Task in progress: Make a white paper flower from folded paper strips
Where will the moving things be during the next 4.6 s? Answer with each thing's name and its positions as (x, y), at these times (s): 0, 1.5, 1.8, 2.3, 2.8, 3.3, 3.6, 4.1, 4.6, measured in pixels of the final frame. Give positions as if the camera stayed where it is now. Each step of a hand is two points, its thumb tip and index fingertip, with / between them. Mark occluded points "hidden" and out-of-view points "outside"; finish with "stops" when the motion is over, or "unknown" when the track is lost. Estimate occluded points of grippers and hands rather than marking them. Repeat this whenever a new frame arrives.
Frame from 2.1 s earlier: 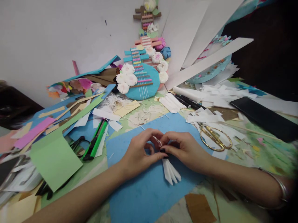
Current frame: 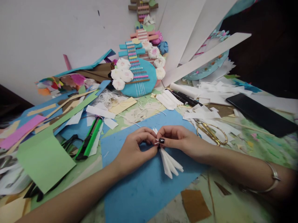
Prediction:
left hand: (158, 146)/(158, 148) (155, 148)/(159, 147) (156, 146)/(159, 147) (155, 146)/(158, 148) (154, 147)/(156, 148) (155, 147)/(157, 149) (157, 146)/(157, 144) (155, 146)/(155, 147) (150, 156)/(151, 157)
right hand: (157, 140)/(160, 143) (164, 145)/(162, 148) (164, 143)/(162, 146) (163, 143)/(161, 145) (159, 145)/(160, 144) (163, 143)/(159, 146) (163, 142)/(159, 144) (162, 142)/(159, 144) (168, 143)/(168, 142)

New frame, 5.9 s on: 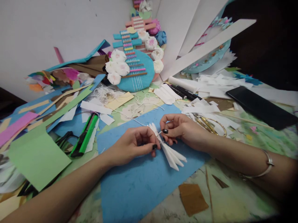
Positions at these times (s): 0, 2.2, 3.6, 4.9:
folded white paper bundle: (163, 144) (159, 143) (156, 140) (142, 127)
short white string: (159, 136) (156, 138) (158, 130) (141, 126)
left hand: (157, 146)/(153, 146) (144, 187)/(142, 179) (153, 143)/(158, 145) (146, 125)/(137, 125)
right hand: (164, 137)/(164, 130) (158, 133)/(156, 134) (164, 143)/(165, 148) (160, 135)/(152, 130)

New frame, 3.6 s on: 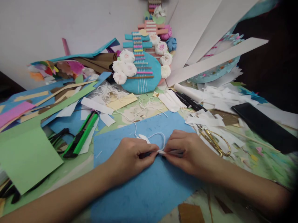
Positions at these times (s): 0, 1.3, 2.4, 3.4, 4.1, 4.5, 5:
folded white paper bundle: (157, 149) (146, 135) (150, 138) (150, 138) (151, 139) stops
short white string: (160, 139) (144, 133) (154, 137) (152, 137) (153, 137) (152, 140) (152, 140)
left hand: (155, 153)/(159, 155) (150, 134)/(140, 131) (153, 139)/(144, 136) (152, 139)/(144, 135) (153, 141)/(144, 138) (155, 143)/(145, 139) (154, 143)/(144, 139)
right hand: (166, 155)/(166, 159) (164, 146)/(156, 140) (185, 145)/(176, 128) (178, 143)/(175, 131) (171, 144)/(174, 134) (170, 138)/(173, 134) (173, 148)/(171, 135)

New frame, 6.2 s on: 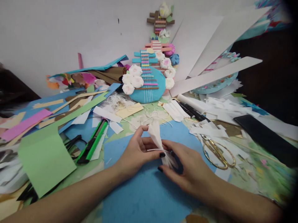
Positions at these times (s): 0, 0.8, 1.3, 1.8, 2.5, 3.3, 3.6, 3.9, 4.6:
folded white paper bundle: (161, 147) (163, 145) (165, 153) (163, 157) (163, 159) (162, 156) (161, 155) (162, 154) (160, 153)
short white string: (157, 150) (159, 146) (158, 152) (163, 155) (163, 155) (162, 151) (161, 150) stops
left hand: (166, 153)/(155, 135) (151, 137)/(152, 126) (162, 155)/(162, 156) (160, 154)/(164, 154) (159, 156)/(162, 159) (157, 152)/(160, 157) (157, 151)/(158, 155) (157, 151)/(160, 154) (154, 149)/(156, 153)
right hand: (164, 167)/(161, 144) (171, 154)/(164, 149) (168, 165)/(167, 165) (170, 157)/(165, 158) (169, 157)/(165, 159) (166, 152)/(164, 156) (165, 152)/(163, 155) (167, 150)/(165, 154) (171, 148)/(168, 151)

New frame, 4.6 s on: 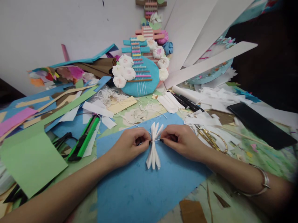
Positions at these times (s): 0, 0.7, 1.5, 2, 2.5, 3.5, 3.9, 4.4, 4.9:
folded white paper bundle: (154, 144) (161, 147) (154, 152) (157, 152) (167, 150) (166, 134) (168, 141) (163, 142) (163, 142)
short white string: (155, 141) (160, 140) (157, 143) (159, 144) (160, 143) (163, 136) (165, 139) (161, 142) (162, 142)
left hand: (148, 141)/(150, 145) (152, 149)/(155, 152) (156, 144)/(154, 147) (157, 144)/(153, 145) (163, 149)/(154, 139) (150, 148)/(155, 143) (156, 147)/(155, 153) (154, 156)/(147, 163) (156, 161)/(150, 167)
right hand: (165, 139)/(162, 142) (165, 130)/(161, 119) (161, 141)/(156, 132) (165, 141)/(157, 132) (160, 139)/(165, 143) (174, 126)/(174, 128) (169, 131)/(169, 131) (167, 133)/(167, 135) (166, 133)/(166, 135)

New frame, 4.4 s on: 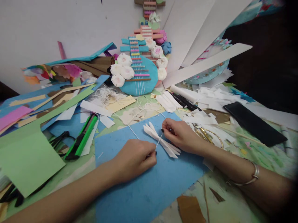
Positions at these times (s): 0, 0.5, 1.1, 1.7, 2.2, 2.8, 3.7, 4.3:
folded white paper bundle: (161, 140) (161, 140) (156, 140) (158, 141) (156, 143) (153, 135) (145, 128) (146, 130)
short white string: (160, 140) (160, 141) (154, 140) (157, 141) (155, 143) (151, 136) (145, 128) (146, 130)
gold-handled scissors: (205, 134) (205, 134) (205, 134) (205, 134) (205, 134) (209, 123) (172, 141) (170, 142)
left hand: (152, 154)/(146, 160) (155, 159)/(148, 165) (154, 141)/(155, 127) (152, 142)/(157, 141) (153, 142)/(156, 142) (149, 137)/(151, 137) (142, 132)/(143, 132) (143, 134)/(145, 133)
right hand: (165, 131)/(166, 133) (164, 131)/(165, 133) (162, 141)/(163, 142) (163, 142)/(164, 143) (193, 129)/(201, 129) (209, 127)/(201, 118) (170, 149)/(174, 150) (166, 150)/(173, 151)

